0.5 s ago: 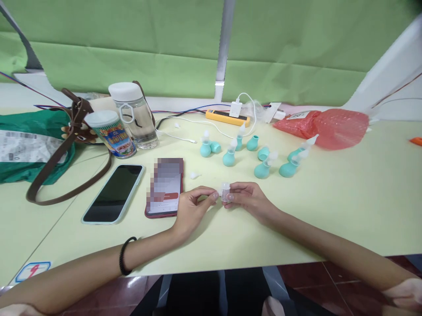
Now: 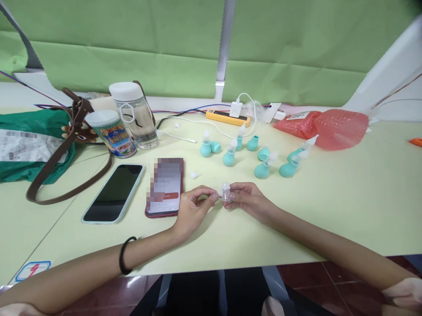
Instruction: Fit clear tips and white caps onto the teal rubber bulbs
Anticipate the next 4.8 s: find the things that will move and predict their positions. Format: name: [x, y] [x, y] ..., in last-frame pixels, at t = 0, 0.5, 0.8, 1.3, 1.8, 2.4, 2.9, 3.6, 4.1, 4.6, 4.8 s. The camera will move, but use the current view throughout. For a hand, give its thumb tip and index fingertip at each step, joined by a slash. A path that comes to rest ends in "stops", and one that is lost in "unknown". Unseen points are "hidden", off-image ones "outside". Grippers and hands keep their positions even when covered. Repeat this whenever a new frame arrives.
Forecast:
teal rubber bulb: [253, 143] [253, 143] [253, 143] [253, 143] [253, 143] [253, 143] [253, 143] [253, 143] [253, 143] [263, 130] [282, 105]
clear plastic tip: [226, 193] [225, 192] [226, 192] [227, 201] [227, 206] [227, 208] [225, 207] [216, 204] [221, 202] [220, 201] [216, 197]
left hand: [220, 196]/[221, 197] [219, 195]/[224, 192] [218, 199]/[227, 191] [220, 210]/[228, 196] [223, 200]/[231, 207] [229, 207]/[226, 213] [229, 209]/[231, 209] [230, 207]/[220, 209] [230, 210]/[226, 205] [229, 208]/[227, 200] [223, 202]/[219, 188]
right hand: [229, 198]/[225, 194] [227, 198]/[222, 188] [227, 199]/[224, 191] [228, 211]/[227, 198] [228, 211]/[229, 205] [226, 218]/[227, 209] [229, 213]/[225, 207] [244, 181]/[243, 174] [258, 135]/[262, 123] unknown

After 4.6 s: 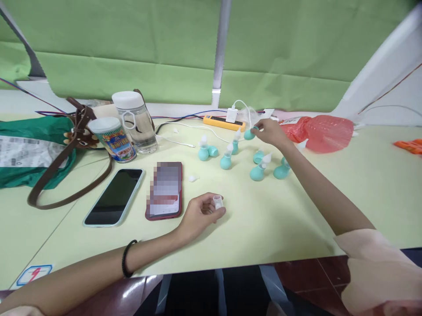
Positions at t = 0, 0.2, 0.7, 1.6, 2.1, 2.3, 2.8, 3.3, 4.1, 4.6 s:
teal rubber bulb: [253, 137] [262, 120] [230, 198] [237, 205] [242, 210] [245, 212] [243, 213] [233, 212] [207, 215] [209, 214]
clear plastic tip: [218, 203] [214, 198] [213, 192] [221, 203] [224, 208] [227, 213] [226, 213] [221, 201] [218, 200] [223, 207]
white pointed cap: [193, 178] [193, 178] [193, 178] [193, 178] [193, 178] [193, 178] [193, 178] [193, 178] [198, 179] [234, 201]
left hand: [227, 209]/[225, 201] [221, 203]/[217, 190] [216, 197]/[214, 189] [226, 206]/[224, 201] [229, 215]/[230, 206] [229, 220]/[233, 209] [231, 223]/[235, 211] [227, 211]/[227, 206] [219, 206]/[217, 206] [222, 216]/[221, 214]

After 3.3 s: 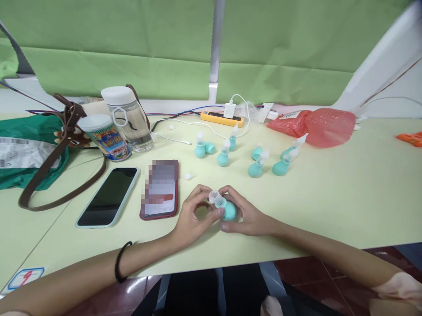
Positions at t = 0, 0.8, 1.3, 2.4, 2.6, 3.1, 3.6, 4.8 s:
teal rubber bulb: [228, 212] [201, 216] [204, 213] [207, 217] [207, 216] [207, 213] [227, 198] [242, 155]
clear plastic tip: [217, 199] [213, 199] [219, 206] [220, 211] [221, 210] [221, 205] [237, 183] [246, 144]
white pointed cap: [189, 176] [194, 177] [230, 200] [230, 209] [230, 209] [231, 201] [245, 175] [249, 138]
left hand: [223, 210]/[222, 205] [215, 205]/[213, 205] [218, 215]/[217, 213] [226, 217]/[224, 221] [226, 217]/[222, 221] [227, 213]/[226, 214] [223, 210]/[224, 187] [219, 213]/[230, 210]
right hand: [222, 228]/[219, 204] [195, 181]/[194, 178] [234, 207]/[226, 201] [234, 217]/[222, 210] [233, 217]/[222, 211] [233, 211]/[223, 204] [245, 180]/[243, 181] [254, 141]/[262, 123]

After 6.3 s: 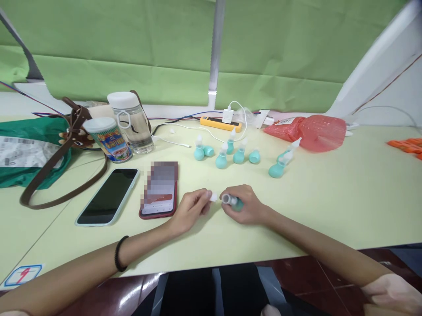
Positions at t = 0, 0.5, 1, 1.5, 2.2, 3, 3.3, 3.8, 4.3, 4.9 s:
teal rubber bulb: [236, 205] [230, 194] [230, 204] [230, 211] [243, 180] [230, 174] stops
clear plastic tip: [228, 199] [219, 186] [217, 194] [213, 207] [210, 203] [211, 206] [215, 210] [223, 212] [222, 204] [226, 208]
left hand: [212, 194]/[210, 209] [211, 201]/[212, 195] [216, 200]/[217, 205] [221, 207]/[210, 220] [217, 204]/[210, 215] [221, 208]/[210, 216] [219, 215]/[208, 222] [221, 218]/[220, 219] [214, 208]/[220, 203] [217, 210]/[221, 211]
right hand: [227, 203]/[225, 204] [223, 195]/[215, 184] [221, 204]/[214, 189] [221, 214]/[220, 207] [239, 182]/[239, 171] [230, 190]/[232, 178] [216, 215]/[215, 209] [219, 213]/[221, 213] [221, 201]/[220, 204] [220, 201]/[224, 210]

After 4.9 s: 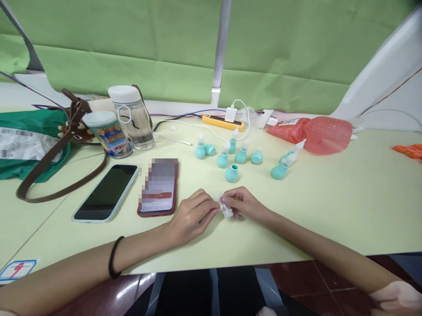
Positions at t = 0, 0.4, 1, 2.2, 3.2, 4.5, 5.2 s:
clear plastic tip: [226, 209] [225, 211] [234, 208] [225, 190] stops
teal rubber bulb: [256, 157] [256, 157] [256, 157] [256, 157] [257, 158] [241, 205] [243, 201]
clear plastic tip: hidden hidden hidden hidden hidden [221, 215] [230, 214]
white pointed cap: hidden hidden hidden hidden hidden [210, 217] [211, 189]
left hand: [217, 211]/[221, 211] [216, 211]/[218, 214] [219, 203]/[221, 211] [211, 204]/[209, 207] [214, 211]/[213, 210] [218, 218]/[207, 231] [206, 195]/[209, 184]
right hand: [220, 201]/[224, 211] [221, 202]/[221, 210] [229, 200]/[228, 208] [230, 195]/[225, 189] [250, 166]/[251, 161] [227, 219]/[225, 214] [234, 211]/[229, 208]

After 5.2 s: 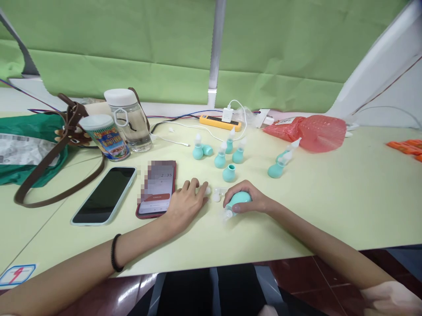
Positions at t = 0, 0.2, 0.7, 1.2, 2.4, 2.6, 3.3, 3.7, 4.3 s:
teal rubber bulb: [239, 200] [237, 197] [234, 211] [258, 171] [243, 176] stops
clear plastic tip: [228, 213] [216, 204] [215, 228] [218, 220] [220, 205] [220, 202] [223, 204] [223, 206] [219, 204]
left hand: [204, 196]/[207, 185] [207, 199]/[211, 191] [220, 231]/[213, 231] [223, 228]/[213, 219] [215, 213]/[222, 201] [213, 212]/[221, 200] [214, 209]/[219, 207] [214, 210]/[216, 213] [210, 207]/[215, 209]
right hand: [231, 211]/[226, 208] [224, 206]/[223, 203] [224, 227]/[226, 224] [262, 167]/[252, 166] [220, 213]/[215, 203] [220, 208]/[219, 201] [224, 210]/[223, 204] [223, 213]/[222, 206] [217, 207]/[221, 204]

